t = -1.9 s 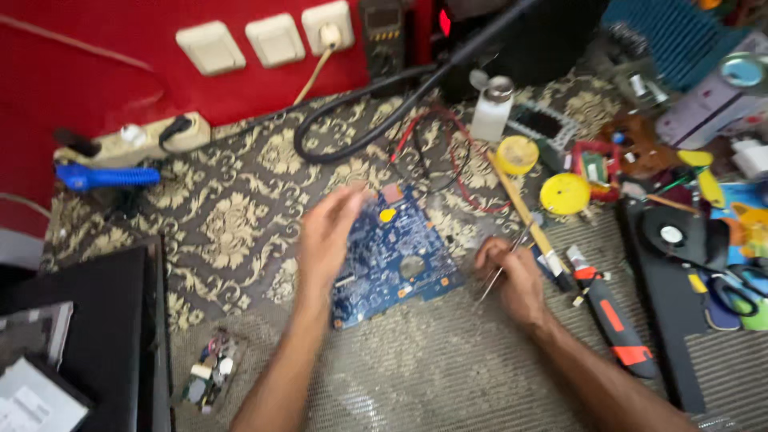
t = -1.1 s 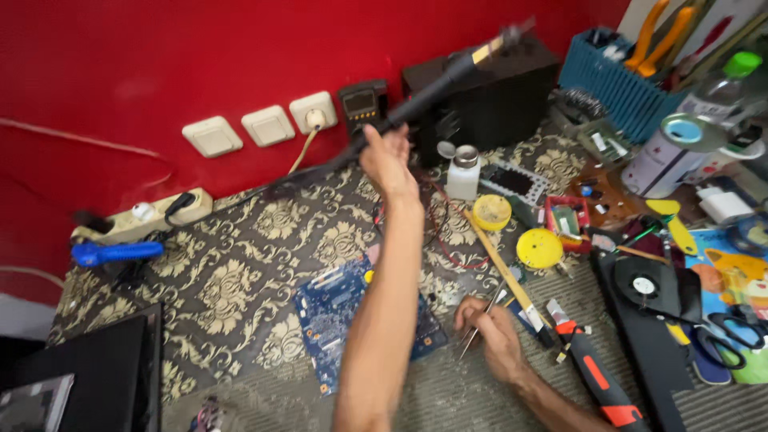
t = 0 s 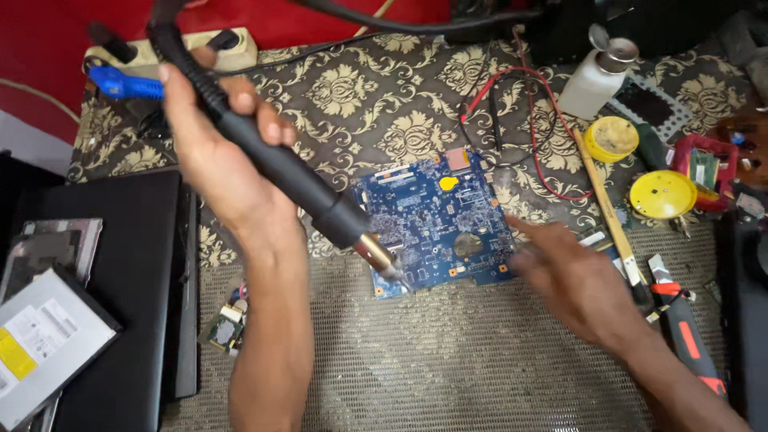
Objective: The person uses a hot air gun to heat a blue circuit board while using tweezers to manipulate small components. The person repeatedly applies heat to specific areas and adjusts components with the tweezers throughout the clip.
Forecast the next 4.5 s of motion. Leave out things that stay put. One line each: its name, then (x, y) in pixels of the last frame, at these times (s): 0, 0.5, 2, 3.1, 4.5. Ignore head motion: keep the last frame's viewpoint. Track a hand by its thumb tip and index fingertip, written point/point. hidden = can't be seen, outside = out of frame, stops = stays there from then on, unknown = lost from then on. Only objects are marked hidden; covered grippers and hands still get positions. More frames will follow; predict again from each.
black hot air gun: (294, 178) (283, 170) (332, 153) stops
metal tweezers: (518, 240) (470, 256) (582, 229) (587, 230) (589, 229)
blue circuit board: (434, 223) (430, 201) stops
left hand: (168, 78)/(215, 60) (173, 98)/(222, 78) (285, 126)/(323, 126) (281, 125)/(322, 123) (293, 132)/(330, 129)
right hand: (516, 266)/(508, 217) (454, 271)/(460, 233) (572, 210)/(545, 218) stops

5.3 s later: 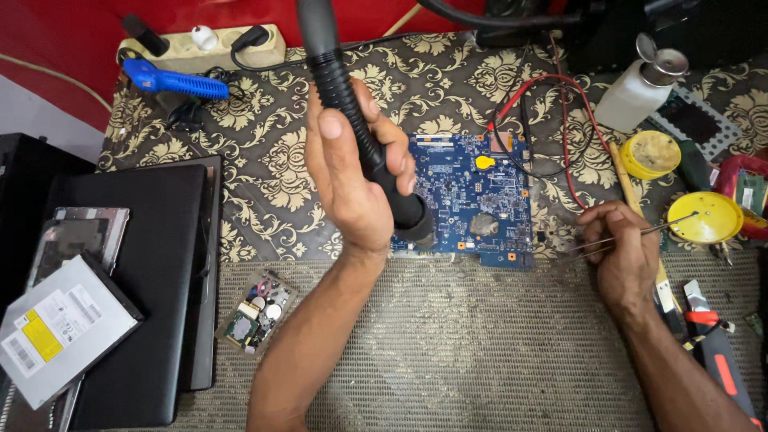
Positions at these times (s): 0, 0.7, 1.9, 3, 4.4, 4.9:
black hot air gun: (370, 156) (379, 158) (379, 159) (383, 157) (379, 154) (347, 147)
metal tweezers: (624, 236) (625, 237) (527, 241) (514, 230) (562, 214) (570, 213)
blue circuit board: (457, 197) (457, 197) (459, 197) (460, 188) (472, 182) (472, 182)
left hand: (332, 117)/(371, 113) (349, 115)/(380, 114) (346, 118)/(380, 114) (350, 116)/(384, 112) (346, 124)/(377, 115) (298, 111)/(340, 101)
right hand: (612, 215)/(580, 222) (614, 216)/(579, 222) (503, 272)/(509, 223) (494, 264)/(494, 208) (552, 220)/(579, 230) (563, 216)/(576, 222)

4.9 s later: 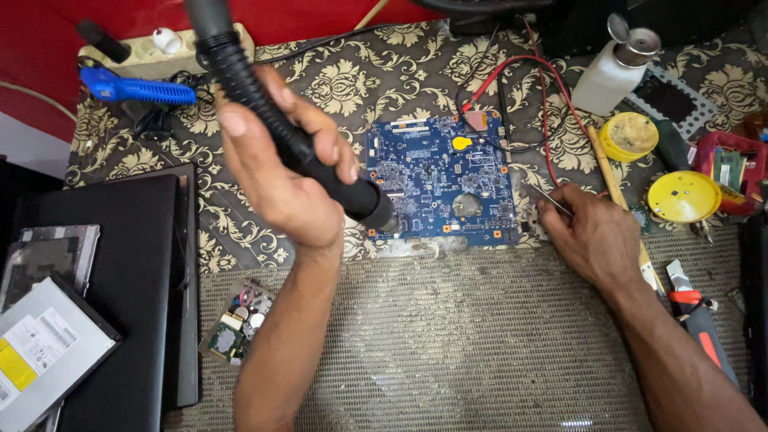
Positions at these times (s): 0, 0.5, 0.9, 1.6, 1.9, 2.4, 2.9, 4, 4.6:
black hot air gun: (300, 154) (312, 153) (312, 153) (330, 157) stops
metal tweezers: (551, 200) (549, 200) (549, 200) (547, 200) (548, 200) (549, 200) (552, 201) (479, 236) (475, 236)
left hand: (238, 119)/(290, 104) (255, 115)/(306, 109) (257, 114)/(307, 107) (282, 124)/(329, 116) (280, 125)/(323, 116) (275, 127)/(321, 117) (273, 122)/(321, 110) (269, 123)/(314, 112) (274, 121)/(319, 108)
right hand: (543, 204)/(557, 209) (541, 202)/(558, 210) (542, 203)/(556, 209) (543, 201)/(559, 210) (542, 203)/(556, 210) (542, 202)/(560, 211) (542, 199)/(563, 212) (468, 237)/(454, 228) (462, 238)/(448, 227)

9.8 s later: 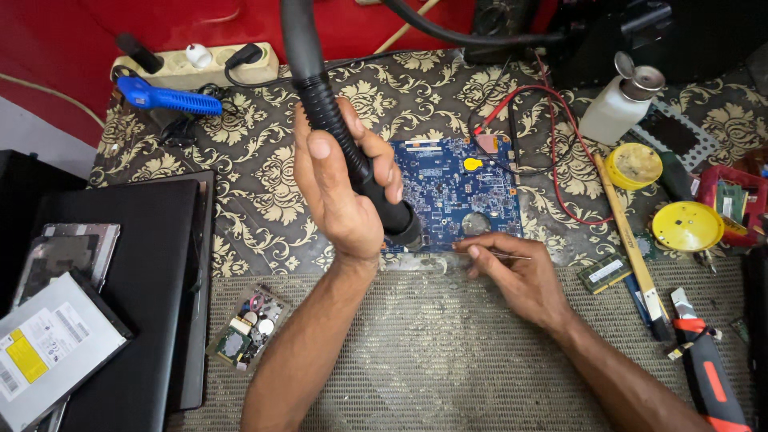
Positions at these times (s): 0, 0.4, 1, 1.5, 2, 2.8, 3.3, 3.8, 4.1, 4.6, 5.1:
black hot air gun: (358, 166) (362, 168) (357, 169) (356, 170) (357, 169) (353, 168) (357, 168) (364, 175) (366, 175) stops
metal tweezers: (480, 252) (488, 250) (482, 255) (481, 255) (482, 253) (464, 256) (467, 257) (498, 246) stops
left hand: (321, 135)/(356, 130) (326, 143)/(363, 133) (320, 138)/(356, 130) (321, 139)/(356, 131) (322, 138)/(355, 130) (316, 136)/(352, 129) (322, 136)/(358, 131) (327, 142)/(361, 133) (331, 145)/(364, 134) (332, 149)/(369, 138) (339, 146)/(372, 136)
right hand: (471, 255)/(458, 247) (482, 246)/(468, 240) (472, 254)/(461, 246) (472, 254)/(460, 246) (474, 252)/(463, 245) (461, 258)/(448, 248) (463, 258)/(450, 247) (492, 240)/(479, 233) stops

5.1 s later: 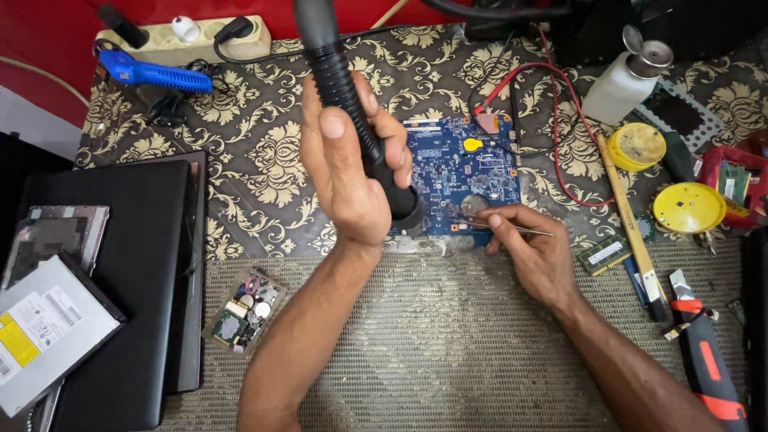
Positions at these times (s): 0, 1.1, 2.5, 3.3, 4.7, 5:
metal tweezers: (502, 227) (496, 230) (497, 231) (488, 238) stops
left hand: (334, 114)/(369, 107) (325, 110)/(358, 102) (329, 112)/(364, 106) (313, 115)/(353, 105) (318, 110)/(358, 102) (319, 110)/(357, 104)
right hand: (493, 220)/(481, 214) (486, 224)/(474, 217) (489, 221)/(475, 217) (480, 233)/(467, 227) stops

